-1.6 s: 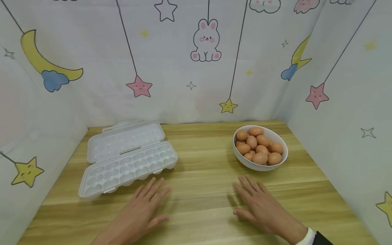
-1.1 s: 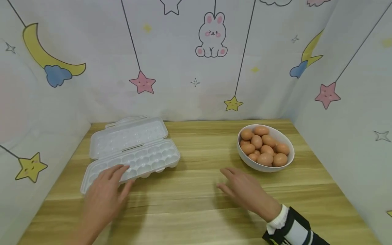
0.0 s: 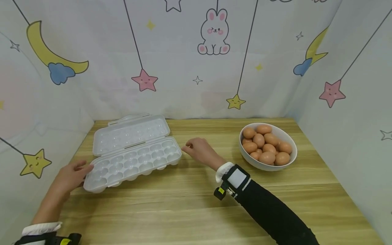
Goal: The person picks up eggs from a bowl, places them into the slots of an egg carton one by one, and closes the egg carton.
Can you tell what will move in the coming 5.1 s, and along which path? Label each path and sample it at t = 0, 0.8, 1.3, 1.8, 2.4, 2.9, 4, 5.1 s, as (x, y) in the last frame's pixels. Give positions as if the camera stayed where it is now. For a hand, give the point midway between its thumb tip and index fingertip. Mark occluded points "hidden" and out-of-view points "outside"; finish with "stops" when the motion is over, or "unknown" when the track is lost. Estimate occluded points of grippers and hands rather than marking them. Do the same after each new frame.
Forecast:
white plastic egg carton: (133, 152) (135, 157) (144, 161) (160, 166) (178, 169) (188, 172) (193, 175) (193, 175)
left hand: (88, 162) (94, 172) (102, 175) (117, 177) (133, 180) (142, 183) (148, 188) (148, 189)
right hand: (180, 147) (178, 157) (187, 164) (203, 173) (220, 181) (229, 187) (236, 190) (256, 159)

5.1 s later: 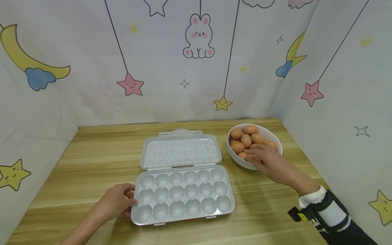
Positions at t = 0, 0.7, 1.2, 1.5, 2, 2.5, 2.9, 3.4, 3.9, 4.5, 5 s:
brown egg: (253, 158) (253, 158) (253, 157) (250, 155) (241, 142) (228, 153) (219, 169) (217, 173) stops
right hand: (243, 159) (240, 155) (242, 157) (243, 155) (235, 143) (223, 153) (215, 167) (211, 171) (211, 174) (211, 173) (221, 160)

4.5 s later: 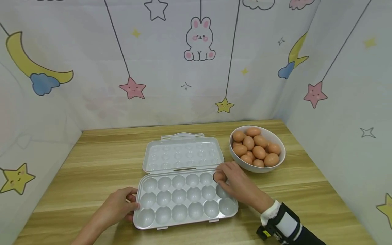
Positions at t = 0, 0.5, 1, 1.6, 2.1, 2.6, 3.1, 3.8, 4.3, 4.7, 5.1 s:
brown egg: (238, 136) (238, 136) (238, 136) (238, 136) (237, 135) (237, 135) (240, 132) (236, 153) (230, 174) (224, 188) (223, 190)
right hand: (214, 175) (223, 162) (236, 141) (232, 136) (230, 136) (230, 135) (232, 133) (230, 154) (223, 175) (217, 186) (216, 189)

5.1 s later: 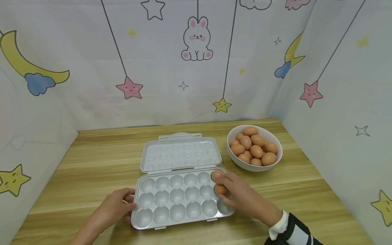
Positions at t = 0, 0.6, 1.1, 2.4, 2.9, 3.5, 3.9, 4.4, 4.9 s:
right hand: (214, 188) (215, 191) (224, 176) (261, 144) (260, 143) (261, 145) (262, 147) (261, 137) (254, 144)

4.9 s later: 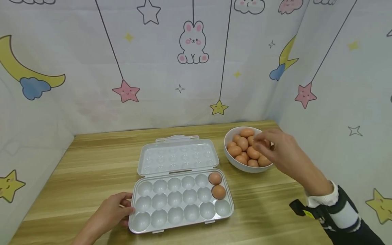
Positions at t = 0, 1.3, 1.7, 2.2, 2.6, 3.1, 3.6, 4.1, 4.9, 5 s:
brown egg: (263, 145) (224, 207) stops
right hand: (250, 145) (222, 208) (221, 212) (220, 209) (218, 203) (226, 180) (241, 154) (246, 136) stops

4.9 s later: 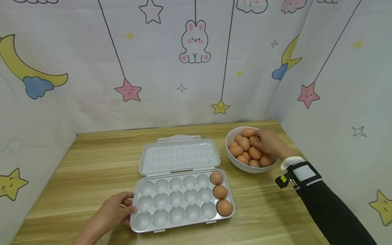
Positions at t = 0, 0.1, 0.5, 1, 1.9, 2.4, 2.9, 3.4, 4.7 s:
brown egg: (255, 141) (255, 141) (255, 141) (256, 138) (246, 135) (229, 147) (214, 164) (207, 174) (203, 179)
right hand: (247, 139) (248, 139) (248, 138) (250, 135) (237, 134) (222, 147) (209, 164) (203, 173) (198, 177)

